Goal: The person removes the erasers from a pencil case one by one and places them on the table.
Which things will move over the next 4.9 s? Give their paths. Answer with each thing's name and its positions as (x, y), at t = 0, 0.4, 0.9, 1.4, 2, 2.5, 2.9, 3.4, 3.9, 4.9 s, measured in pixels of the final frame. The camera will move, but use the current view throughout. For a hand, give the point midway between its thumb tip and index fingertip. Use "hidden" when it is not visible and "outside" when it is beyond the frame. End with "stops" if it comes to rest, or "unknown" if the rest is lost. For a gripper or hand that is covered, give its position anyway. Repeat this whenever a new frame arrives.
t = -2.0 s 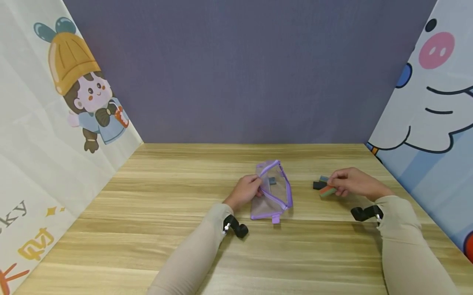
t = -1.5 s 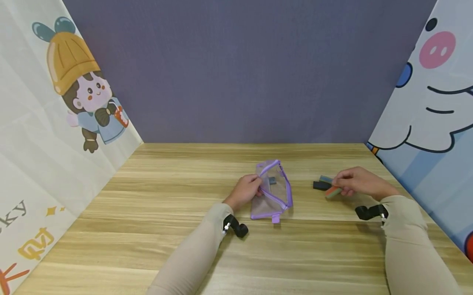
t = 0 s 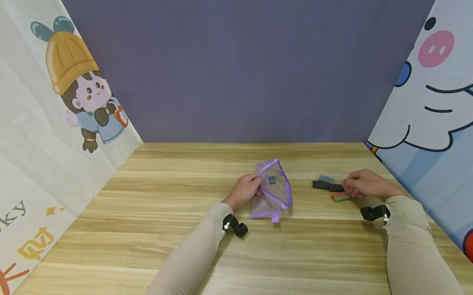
right hand: (347, 187) (346, 183) (340, 177) (331, 177) (320, 179) (311, 182) (308, 182) (294, 180) (288, 181) (278, 180)

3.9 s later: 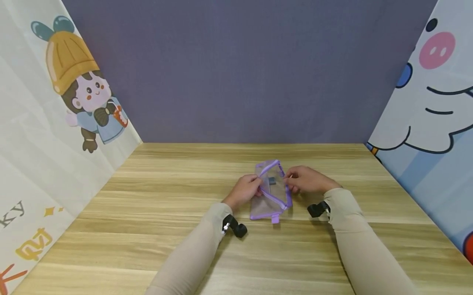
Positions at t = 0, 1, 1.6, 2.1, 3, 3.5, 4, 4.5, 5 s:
right hand: (288, 182) (279, 181) (277, 182) (277, 185) (277, 188) (277, 188) (279, 187) (284, 188) (284, 189)

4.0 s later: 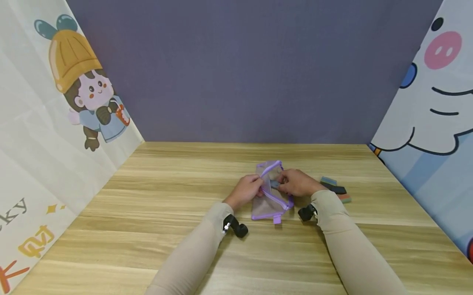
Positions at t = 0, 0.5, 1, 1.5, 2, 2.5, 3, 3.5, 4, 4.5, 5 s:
right hand: (281, 187) (285, 188) (285, 190) (286, 188) (288, 187) (289, 186) (291, 186) (291, 185) (289, 182) stops

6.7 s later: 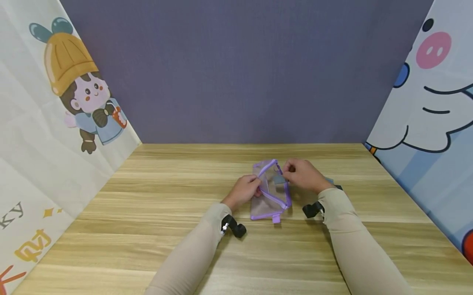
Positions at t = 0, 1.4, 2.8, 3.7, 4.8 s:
gray-blue eraser: (281, 179) (290, 182) (299, 182) (306, 185) (313, 190)
right hand: (287, 175) (298, 177) (309, 178) (315, 180) (321, 184)

